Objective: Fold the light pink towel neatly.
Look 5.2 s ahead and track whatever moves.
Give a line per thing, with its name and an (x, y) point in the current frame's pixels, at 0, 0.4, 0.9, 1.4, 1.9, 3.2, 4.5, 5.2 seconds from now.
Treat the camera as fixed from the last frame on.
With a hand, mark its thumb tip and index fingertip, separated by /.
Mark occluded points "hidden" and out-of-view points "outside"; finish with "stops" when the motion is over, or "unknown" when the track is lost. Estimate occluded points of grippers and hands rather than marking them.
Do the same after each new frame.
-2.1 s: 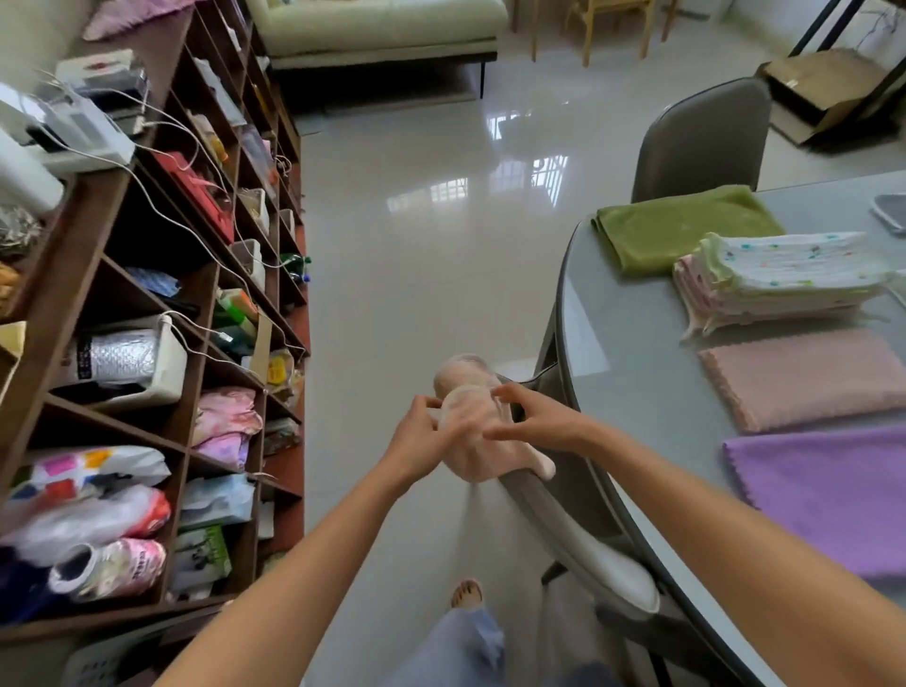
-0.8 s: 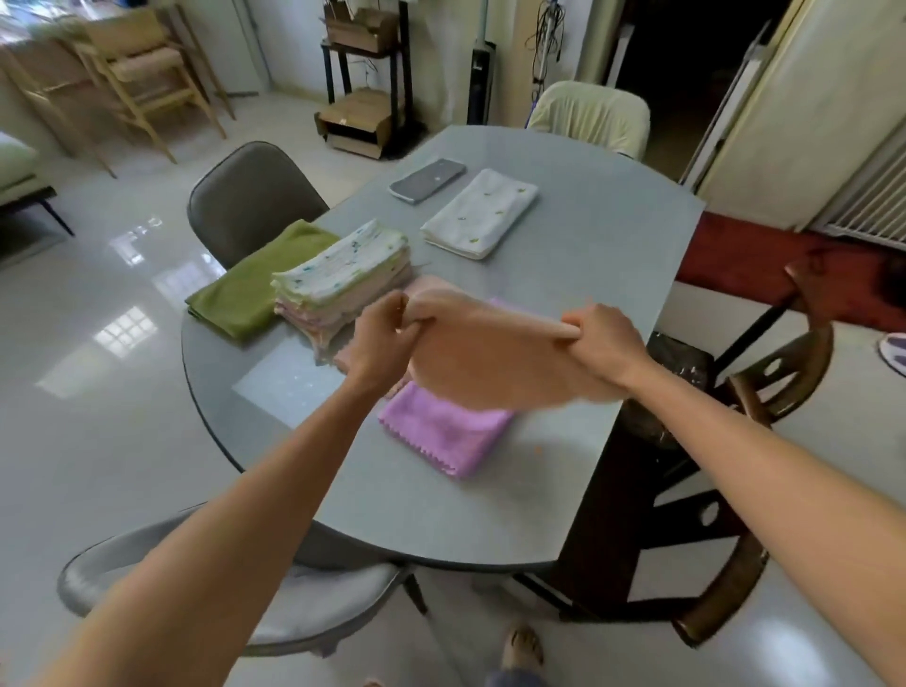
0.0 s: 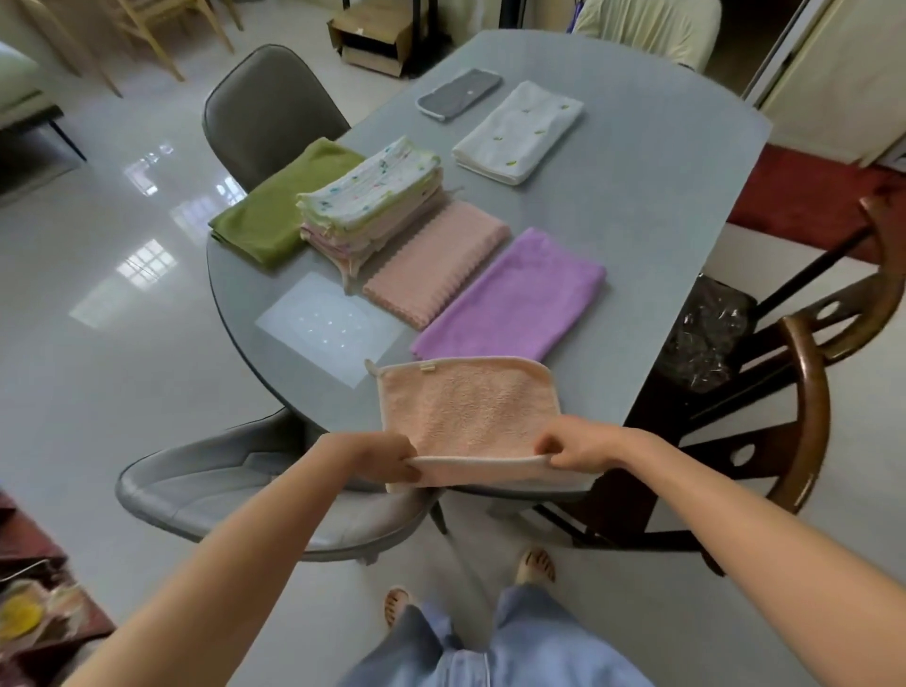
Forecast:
light peach-pink towel with white trim: (470, 418) (471, 404) (471, 397) (477, 399) (502, 357) (469, 331) (432, 399) (416, 357)
left hand: (421, 472)/(405, 481) (397, 370)/(402, 383) (389, 366)/(387, 378) (397, 369)/(386, 380) (506, 323)/(505, 303) (451, 300)/(452, 263) (367, 418)/(349, 432) (322, 353)/(327, 359)
right hand: (556, 457)/(561, 462) (526, 361)/(530, 368) (517, 357)/(529, 351) (532, 368)/(533, 375) (516, 316)/(527, 309) (487, 261)/(480, 263) (499, 342)/(504, 353) (489, 304)/(493, 316)

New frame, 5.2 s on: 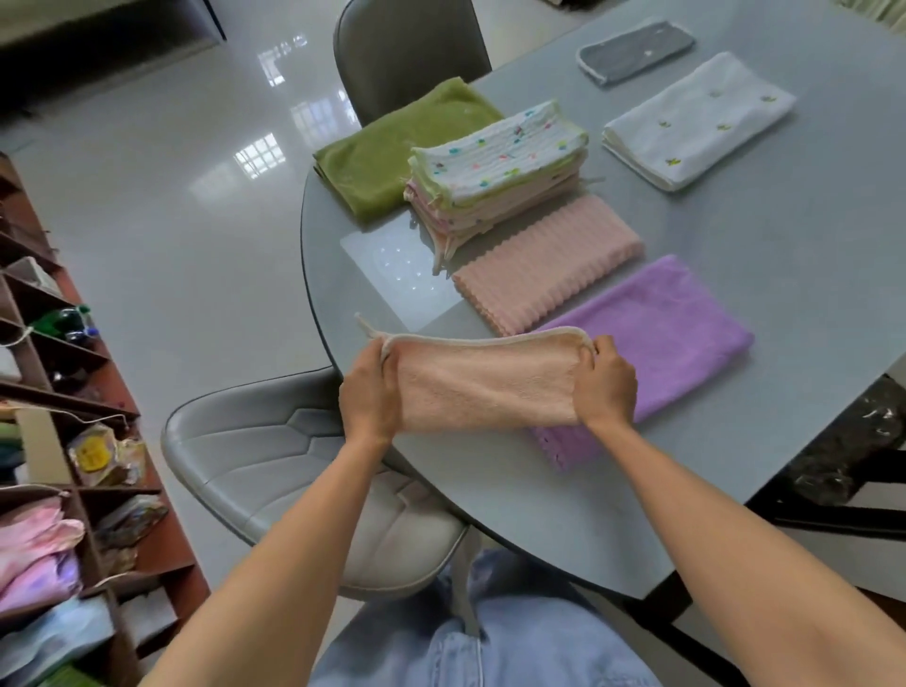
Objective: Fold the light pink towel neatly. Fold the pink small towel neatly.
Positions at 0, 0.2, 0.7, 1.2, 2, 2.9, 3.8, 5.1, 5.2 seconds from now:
light peach-pink towel with white trim: (486, 381) (483, 386) (450, 374) (440, 312) (511, 139) (491, 149) (500, 146) (489, 170) (489, 161)
left hand: (385, 347)/(389, 353) (369, 355)/(380, 341) (351, 343)/(352, 367) (332, 267)/(339, 284) (421, 127)/(421, 142) (410, 135)/(388, 138) (521, 148)/(500, 125) (463, 169)/(435, 144) (427, 156)/(405, 153)
right hand: (590, 344)/(590, 358) (597, 346)/(593, 360) (554, 339)/(554, 343) (565, 266)/(579, 268) (602, 71)/(598, 74) (552, 79)/(562, 91) (568, 109)/(568, 95) (514, 133)/(517, 113) (509, 123)/(509, 104)

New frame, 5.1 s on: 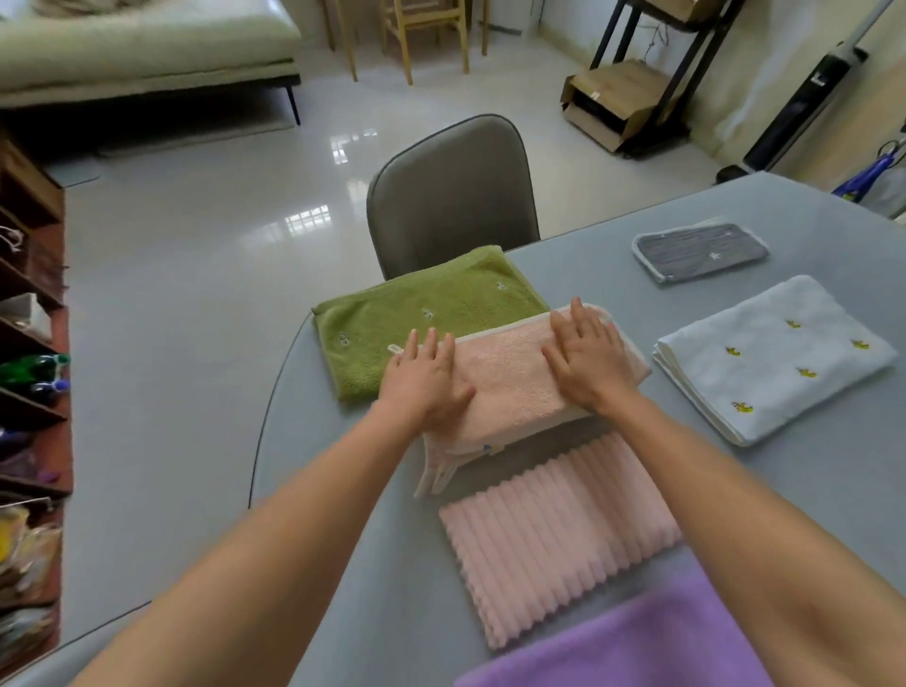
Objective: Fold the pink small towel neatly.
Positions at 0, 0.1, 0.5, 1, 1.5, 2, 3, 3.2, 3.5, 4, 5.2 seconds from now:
light peach-pink towel with white trim: (507, 378) (544, 371) stops
left hand: (473, 378)/(447, 332) (428, 363)/(404, 344) (113, 481)/(95, 502) outside outside outside outside outside outside outside outside
right hand: (546, 340)/(554, 311) (541, 338)/(544, 311) (292, 429)/(304, 448) outside outside outside outside outside outside outside outside

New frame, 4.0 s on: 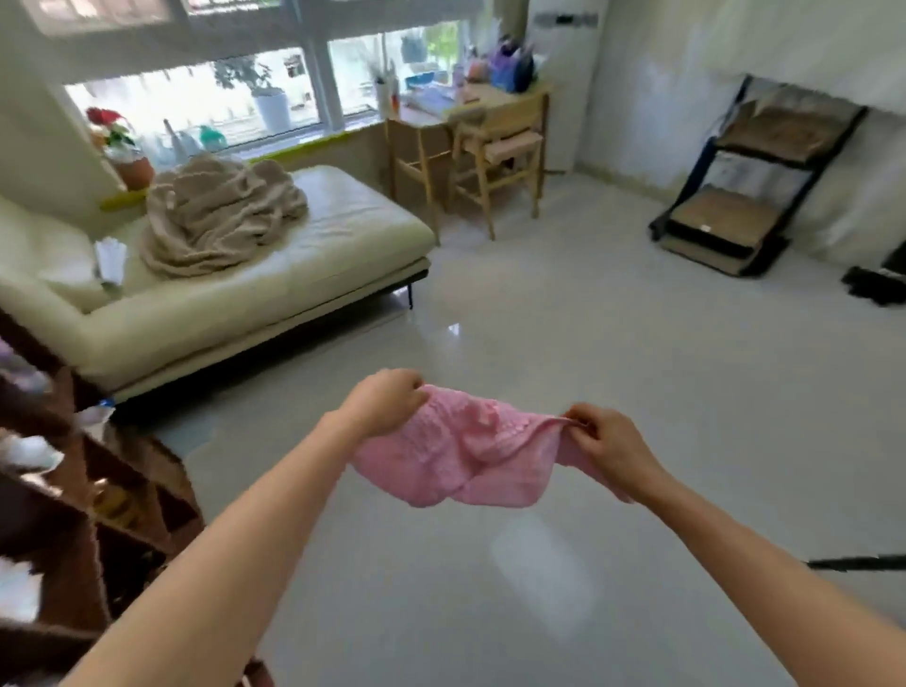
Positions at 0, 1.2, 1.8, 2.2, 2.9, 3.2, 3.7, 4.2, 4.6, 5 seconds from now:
small bright pink muslin towel: (474, 446) outside outside outside outside outside outside outside outside outside
left hand: (429, 387)/(421, 395) outside outside outside outside outside outside outside outside outside
right hand: (570, 433)/(560, 440) outside outside outside outside outside outside outside outside outside

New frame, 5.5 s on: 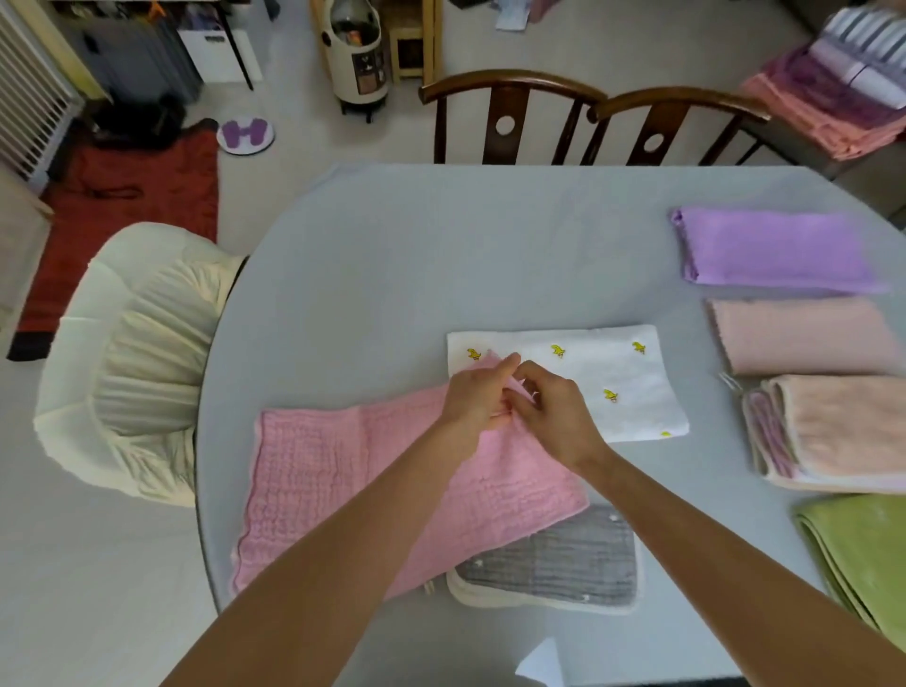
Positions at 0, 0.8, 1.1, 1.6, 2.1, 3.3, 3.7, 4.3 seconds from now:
small bright pink muslin towel: (403, 482) (494, 478) (481, 484) (390, 480) (372, 499) (386, 482) (379, 500) (378, 494)
left hand: (518, 362)/(524, 382) (562, 364)/(571, 362) (529, 368)/(532, 372) (359, 375)/(363, 373) (287, 464)/(286, 459) (338, 513)/(324, 532) (276, 531)/(275, 535) (319, 590)/(301, 578)
right hand: (510, 391)/(509, 392) (638, 460)/(633, 457) (609, 477)/(614, 478) (373, 511)/(376, 506) (335, 439)/(325, 437) (330, 407)/(318, 421) (309, 417)/(301, 424) (304, 427)/(314, 432)

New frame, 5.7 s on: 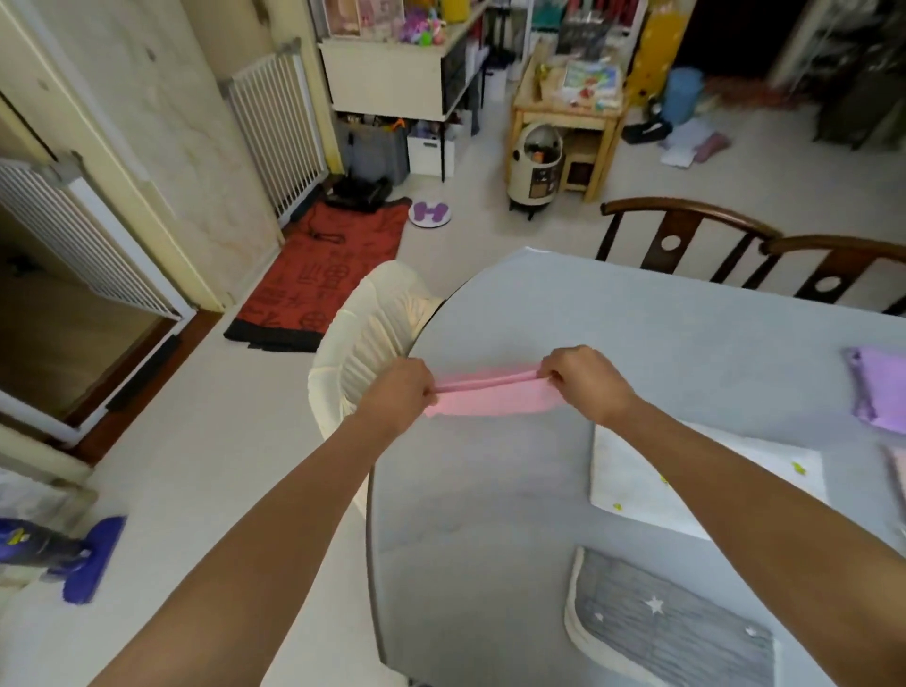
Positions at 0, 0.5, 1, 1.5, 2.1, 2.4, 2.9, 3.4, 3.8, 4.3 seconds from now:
small bright pink muslin towel: (490, 394) (501, 414) (516, 397) (516, 316) (493, 417) (494, 463) (495, 470) (500, 458) stops
left hand: (440, 384)/(430, 387) (439, 360)/(445, 359) (445, 384)/(472, 370) (448, 289)/(464, 276) (412, 516)/(432, 496) (432, 513)/(439, 513) (449, 449)/(439, 456) (470, 419)/(452, 420) (469, 414)/(458, 412) (484, 441)/(494, 433)
right hand: (558, 376)/(540, 380) (594, 355)/(571, 356) (601, 395)/(586, 393) (596, 290)/(586, 294) (564, 494)/(548, 488) (550, 534)/(532, 524) (551, 466)/(549, 459) (550, 435)/(554, 436) (548, 435)/(553, 435) (562, 454)/(560, 447)

